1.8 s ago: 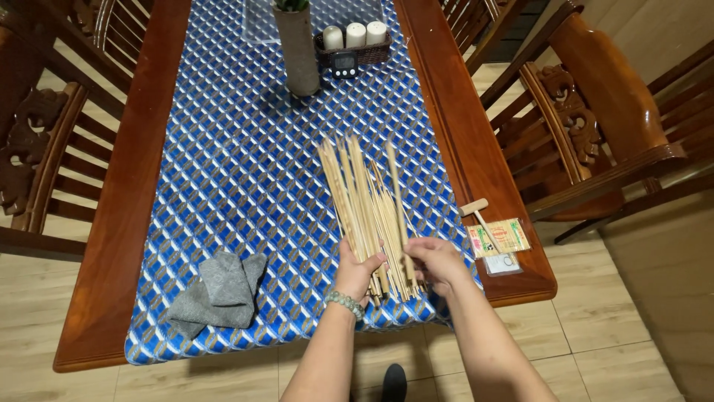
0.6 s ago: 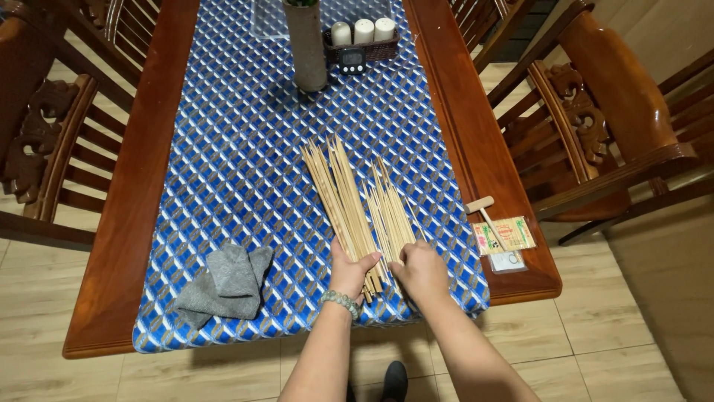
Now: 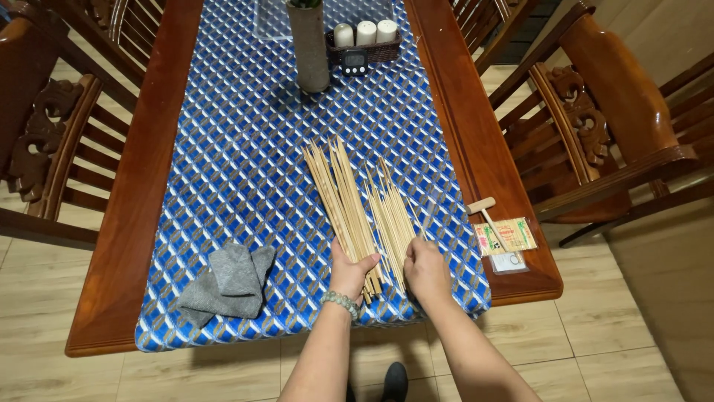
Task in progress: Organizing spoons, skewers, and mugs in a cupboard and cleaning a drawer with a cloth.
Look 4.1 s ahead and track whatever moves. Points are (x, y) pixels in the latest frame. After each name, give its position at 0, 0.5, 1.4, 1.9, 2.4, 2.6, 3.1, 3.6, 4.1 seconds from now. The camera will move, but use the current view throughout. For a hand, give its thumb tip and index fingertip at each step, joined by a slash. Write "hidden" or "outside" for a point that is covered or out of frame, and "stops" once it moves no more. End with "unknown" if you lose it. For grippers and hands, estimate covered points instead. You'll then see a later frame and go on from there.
bundle of long bamboo skewers: (347, 218) (345, 218) (358, 216) (349, 218) (339, 217) (339, 217) (342, 218) (348, 219) (365, 217)
left hand: (377, 256)/(349, 231) (375, 256)/(347, 234) (386, 261)/(361, 233) (384, 254)/(356, 230) (374, 254)/(346, 232) (376, 252)/(349, 232) (377, 254)/(348, 233) (384, 254)/(355, 231) (391, 262)/(369, 233)
right hand: (409, 258)/(411, 254) (387, 264)/(396, 262) (387, 247)/(387, 249) (400, 259)/(396, 249) (413, 248)/(414, 242) (415, 249)/(420, 245) (423, 247)/(429, 245) (426, 240)/(432, 244) (390, 242)/(390, 243)

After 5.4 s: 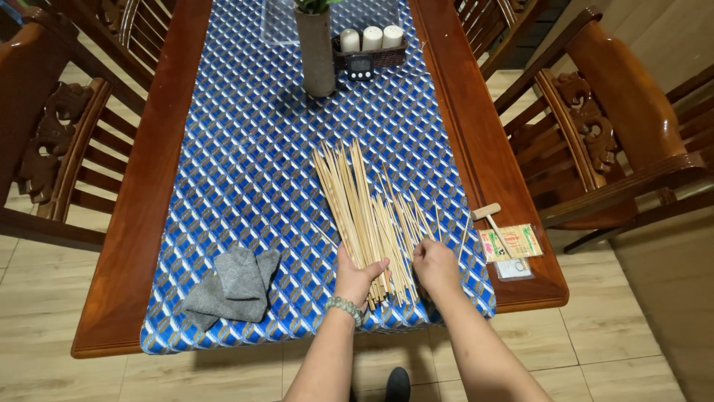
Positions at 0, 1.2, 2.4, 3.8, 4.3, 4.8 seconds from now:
bundle of long bamboo skewers: (354, 220) (357, 224) (318, 213) outside outside outside
left hand: (386, 263)/(361, 236) (382, 275)/(360, 239) (349, 241)/(319, 210) outside outside outside
right hand: (419, 252)/(419, 252) (382, 243)/(385, 240) (306, 224)/(314, 215) outside outside outside

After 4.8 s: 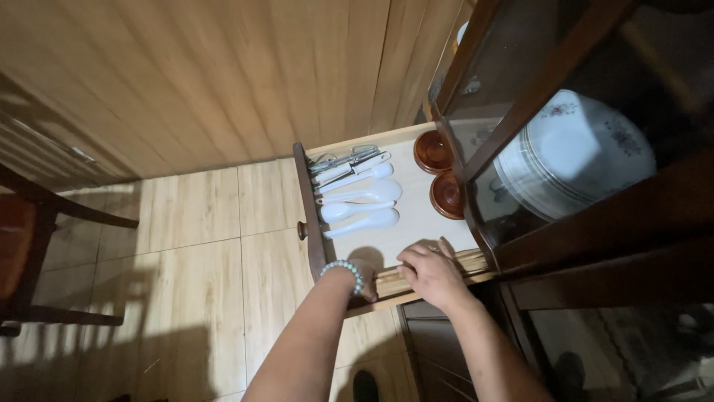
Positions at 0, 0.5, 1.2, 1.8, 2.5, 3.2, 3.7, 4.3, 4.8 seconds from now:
bundle of long bamboo skewers: (418, 275) (403, 274) (404, 274) (396, 274) stops
left hand: (373, 305)/(370, 289) (353, 267)/(362, 252) (358, 278)/(370, 268) (205, 337)/(201, 335) outside outside outside outside outside
right hand: (400, 267)/(400, 258) (396, 270)/(396, 258) (394, 273)/(396, 270) (206, 308)/(204, 304) outside outside outside outside outside

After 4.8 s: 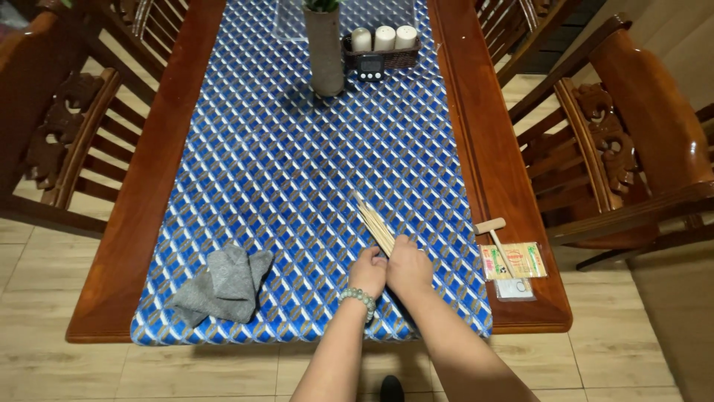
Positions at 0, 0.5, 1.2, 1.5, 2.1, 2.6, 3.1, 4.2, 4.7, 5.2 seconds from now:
bundle of short bamboo skewers: (385, 239) (385, 217) (400, 227) (398, 235) (439, 229) (566, 330) outside outside outside outside
left hand: (382, 257)/(376, 249) (404, 225)/(395, 212) (422, 227)/(395, 187) (419, 234)/(410, 201) (413, 237)/(371, 197) (501, 292)/(500, 311) outside outside outside outside
right hand: (378, 257)/(401, 247) (386, 231)/(378, 219) (392, 231)/(384, 216) (385, 233)/(381, 226) (413, 223)/(414, 229) (573, 296)/(558, 314) outside outside outside outside

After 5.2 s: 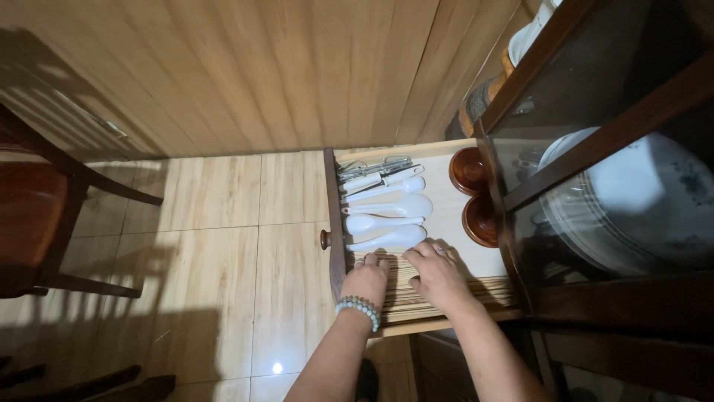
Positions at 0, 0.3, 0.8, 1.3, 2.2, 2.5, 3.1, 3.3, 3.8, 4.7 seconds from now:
yellow toothpick packet: outside outside outside outside outside outside (268, 230) (366, 224) (437, 217) (454, 209)
left hand: (378, 277)/(380, 270) (349, 262)/(356, 250) (34, 374)/(27, 359) outside outside outside (261, 245)/(261, 236) (360, 245)/(348, 228) (434, 244)/(429, 224) (370, 211)/(374, 187)
right hand: (412, 284)/(403, 253) (378, 257)/(374, 244) (61, 363)/(56, 356) outside outside outside (283, 242)/(292, 228) (379, 238)/(392, 220) (453, 242)/(457, 231) (429, 251)/(425, 232)

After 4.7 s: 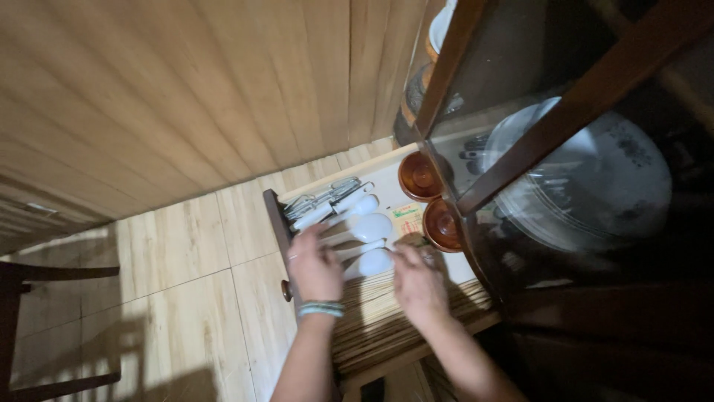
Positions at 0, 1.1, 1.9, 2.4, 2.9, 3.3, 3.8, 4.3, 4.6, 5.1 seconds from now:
wooden drawer with round knob: (377, 262) (382, 262) (418, 247) (419, 243) (428, 238) (430, 236) (449, 230) stops
dark wooden drawer with knob: hidden hidden hidden hidden hidden hidden (410, 247) (410, 247) (411, 251) (397, 257)
left hand: (325, 252)/(322, 225) (299, 273)/(299, 267) (358, 252)/(353, 246) (375, 247)/(368, 224) (392, 245)/(393, 224) (408, 255)/(404, 233) (445, 219)/(452, 232) (361, 254)/(367, 248) (338, 281)/(345, 277) (348, 299)/(354, 295)
right hand: (399, 275)/(390, 254) (311, 354)/(312, 339) (362, 316)/(365, 303) (375, 328)/(378, 298) (385, 315)/(395, 286) (389, 292)/(396, 275) (425, 273)/(439, 251) (379, 287)/(394, 271) (395, 262)/(414, 236) (364, 271)/(383, 248)

